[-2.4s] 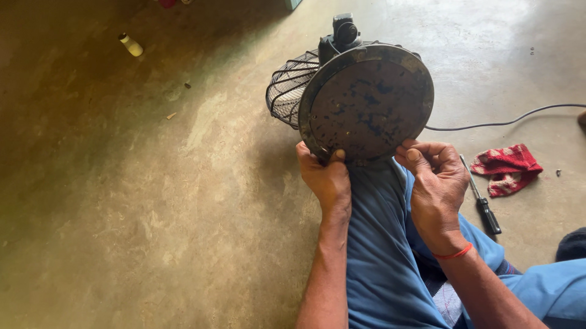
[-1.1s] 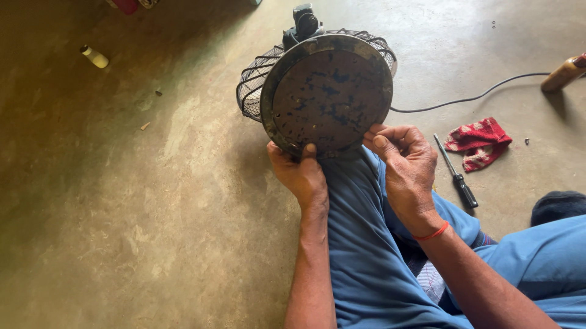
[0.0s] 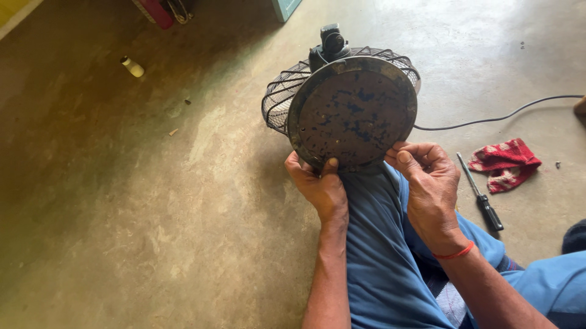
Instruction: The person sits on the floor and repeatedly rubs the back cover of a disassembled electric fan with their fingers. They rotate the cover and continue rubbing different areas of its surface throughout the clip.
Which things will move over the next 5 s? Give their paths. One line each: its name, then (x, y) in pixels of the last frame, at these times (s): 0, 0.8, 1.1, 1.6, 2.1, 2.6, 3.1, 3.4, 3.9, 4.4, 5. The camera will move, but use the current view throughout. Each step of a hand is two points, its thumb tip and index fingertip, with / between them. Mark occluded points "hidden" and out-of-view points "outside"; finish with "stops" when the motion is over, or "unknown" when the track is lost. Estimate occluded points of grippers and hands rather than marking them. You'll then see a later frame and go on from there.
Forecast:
left hand: (335, 159)/(306, 147) (334, 161)/(309, 153) (333, 161)/(304, 155) (330, 164)/(312, 159) (332, 175)/(317, 158) (333, 171)/(309, 158) (329, 173)/(312, 160) (327, 171)/(311, 158) (335, 172)/(312, 162) (330, 174)/(307, 163) (327, 173)/(304, 159)
right hand: (403, 152)/(403, 149) (400, 148)/(401, 147) (394, 146)/(395, 144) (394, 146)/(394, 143) (395, 146)/(395, 142) (395, 147)/(395, 143) (394, 148)/(396, 145) (394, 150)/(395, 146) (397, 147)/(397, 144) (393, 154)/(395, 149) (394, 159)/(394, 154)

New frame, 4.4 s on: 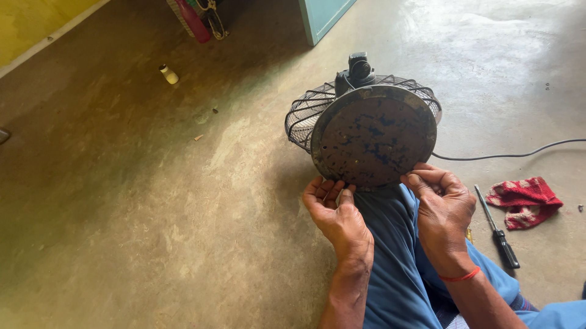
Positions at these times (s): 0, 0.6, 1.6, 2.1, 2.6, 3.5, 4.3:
black table fan with round rusty base cover: (373, 136) (373, 135) (357, 143) (357, 143) (369, 136) (370, 136) (374, 136)
left hand: (346, 191)/(324, 178) (344, 190)/(322, 174) (340, 188)/(316, 176) (334, 188)/(315, 174) (339, 179)/(322, 164) (339, 173)/(319, 159) (339, 167)/(321, 158)

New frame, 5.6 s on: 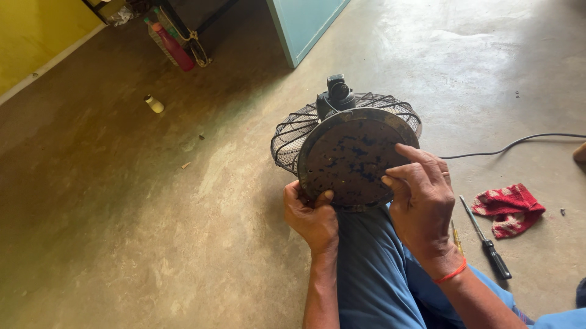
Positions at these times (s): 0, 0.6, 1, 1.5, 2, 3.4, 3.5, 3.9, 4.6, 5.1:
right hand: (389, 175)/(393, 173) (388, 181)/(389, 180) (389, 161)/(388, 162) (390, 152)/(383, 148) (385, 155)/(385, 154) (391, 212)/(390, 208) (391, 212)/(390, 208) (386, 209)/(387, 203) (384, 215)/(384, 212) (391, 213)/(390, 211)

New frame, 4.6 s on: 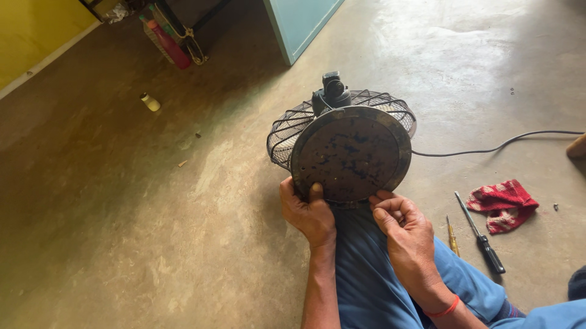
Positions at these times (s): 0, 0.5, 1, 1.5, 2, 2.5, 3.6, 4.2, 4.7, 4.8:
left hand: (318, 180)/(306, 179) (319, 179)/(309, 183) (317, 182)/(308, 182) (317, 183)/(307, 185) (318, 185)/(306, 183) (315, 177)/(306, 186) (313, 179)/(304, 190) stops
right hand: (376, 211)/(377, 208) (383, 209)/(383, 207) (382, 207)/(382, 205) (388, 200)/(390, 199) (342, 205)/(341, 195) (308, 177)/(310, 175) (301, 171)/(303, 172) (296, 174)/(298, 170) stops

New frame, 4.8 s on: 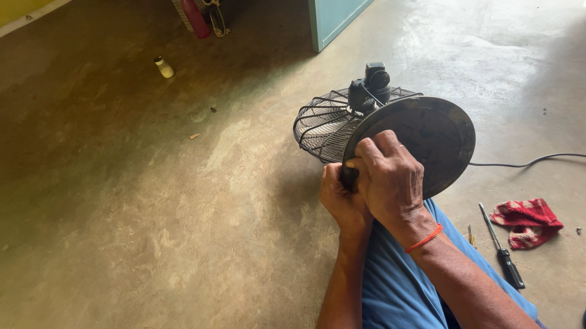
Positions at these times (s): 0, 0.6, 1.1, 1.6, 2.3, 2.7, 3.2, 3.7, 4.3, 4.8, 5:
left hand: (367, 166)/(352, 177) (360, 169)/(353, 175) (369, 167)/(352, 173) (370, 169)/(355, 172) (369, 167)/(356, 173) (368, 170)/(356, 170) (367, 197)/(363, 189) (375, 201)/(367, 186) (339, 168)/(339, 156) (347, 156)/(352, 146) (354, 180)/(360, 171)
right hand: (353, 160)/(361, 154) (356, 159)/(363, 159) (398, 170)/(411, 172) (413, 201)/(426, 198) (451, 173)/(457, 174) (450, 163)/(458, 167) (450, 160)/(457, 166) (451, 161)/(456, 168) (451, 164)/(456, 169) stops

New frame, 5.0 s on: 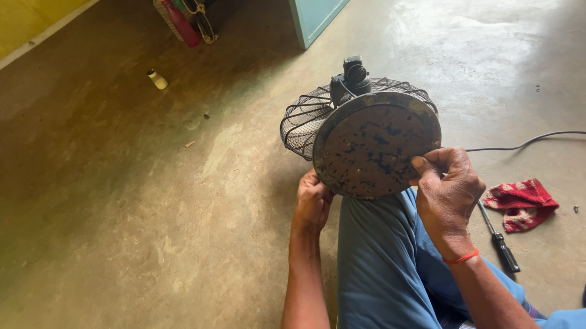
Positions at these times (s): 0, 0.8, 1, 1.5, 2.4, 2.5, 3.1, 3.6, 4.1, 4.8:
black table fan with round rusty base cover: (375, 143) (374, 143) (374, 141) (372, 141) (368, 135) (368, 133) (370, 129) (368, 131) (368, 141) (368, 149)
left hand: (332, 178)/(336, 168) (347, 183)/(347, 183) (341, 184)/(340, 170) (340, 182)/(331, 177) (338, 176)/(329, 171) (338, 175)/(327, 170) (338, 174)/(328, 169) (337, 174)/(327, 171) (335, 184)/(325, 178) (339, 187)/(320, 175)
right hand: (418, 157)/(424, 160) (418, 158)/(423, 161) (420, 158)/(423, 161) (431, 160)/(433, 162) (394, 183)/(387, 177) (386, 188)/(380, 179) (387, 191)/(380, 187) (392, 194)/(387, 180) (394, 190)/(394, 172) (404, 184)/(403, 176)

